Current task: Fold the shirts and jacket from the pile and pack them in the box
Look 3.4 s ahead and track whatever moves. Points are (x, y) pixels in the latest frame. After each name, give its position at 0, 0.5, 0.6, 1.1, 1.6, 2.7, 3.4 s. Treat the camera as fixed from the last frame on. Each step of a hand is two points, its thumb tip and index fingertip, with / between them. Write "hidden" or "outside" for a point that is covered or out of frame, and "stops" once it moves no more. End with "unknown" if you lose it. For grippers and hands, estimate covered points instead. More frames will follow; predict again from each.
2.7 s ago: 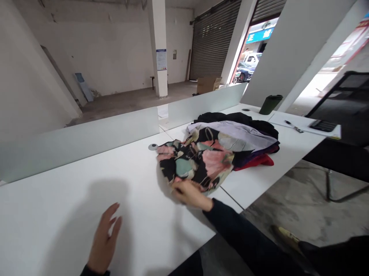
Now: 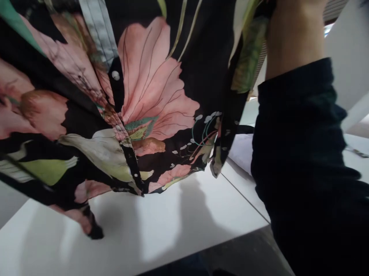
black floral shirt: hidden hidden hidden (156, 186) (157, 181) (151, 170) (155, 171)

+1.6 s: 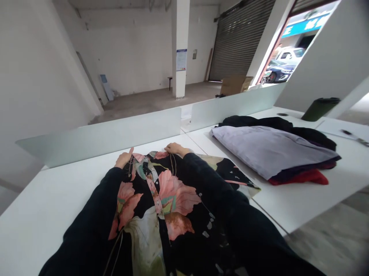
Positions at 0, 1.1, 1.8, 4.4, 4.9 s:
black floral shirt: (164, 215) (156, 203) (160, 203) (152, 213) (148, 210)
left hand: (134, 152)/(131, 156) (135, 152)/(133, 148) (133, 158)/(132, 153) (110, 180)/(114, 175) unknown
right hand: (164, 150)/(167, 151) (155, 151)/(153, 149) (159, 161)/(154, 156) (164, 165)/(163, 156) (174, 155)/(172, 148)

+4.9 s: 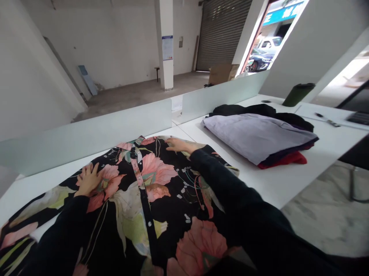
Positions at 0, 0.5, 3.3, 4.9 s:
right hand: (167, 149)/(164, 143) (229, 168)/(227, 167) (170, 147)/(164, 146) (180, 156)/(176, 153)

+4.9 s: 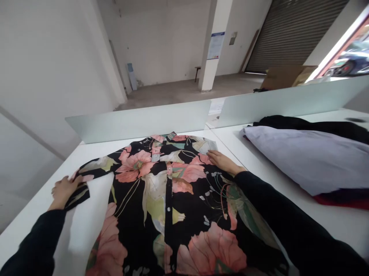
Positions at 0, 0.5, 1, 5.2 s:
black floral shirt: hidden (170, 201) (167, 203) (172, 187)
right hand: (209, 158)/(205, 155) (203, 152)/(199, 150) unknown

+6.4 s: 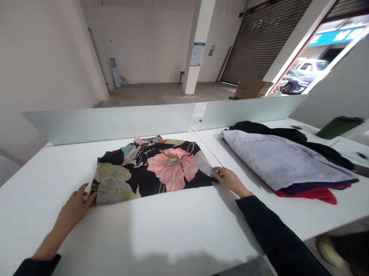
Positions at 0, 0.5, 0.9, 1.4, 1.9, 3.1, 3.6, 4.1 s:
black floral shirt: (155, 170) (159, 212) (154, 225) (152, 222) (158, 220) (123, 240) (117, 237) (122, 234)
left hand: (96, 189)/(90, 183) (80, 263)/(86, 241) (86, 243)/(90, 225) (93, 214)/(95, 202) (79, 262)/(79, 238) (97, 270)/(108, 241) outside/(57, 263) outside/(61, 259)
right hand: (212, 174)/(210, 171) (248, 222)/(238, 216) (178, 179)/(172, 178) (170, 157)/(166, 153) (239, 209)/(241, 214) (138, 211)/(131, 193) (136, 223)/(130, 218) (153, 179)/(156, 173)

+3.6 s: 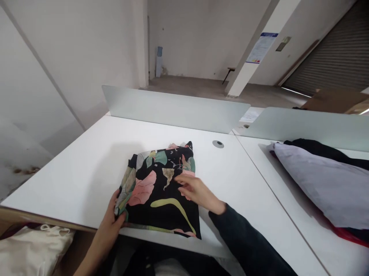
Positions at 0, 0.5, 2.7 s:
black floral shirt: (160, 192) (161, 192) (53, 263)
left hand: (127, 208)/(117, 191) (127, 208)/(118, 190) outside
right hand: (179, 187)/(173, 182) (193, 161)/(194, 159) unknown

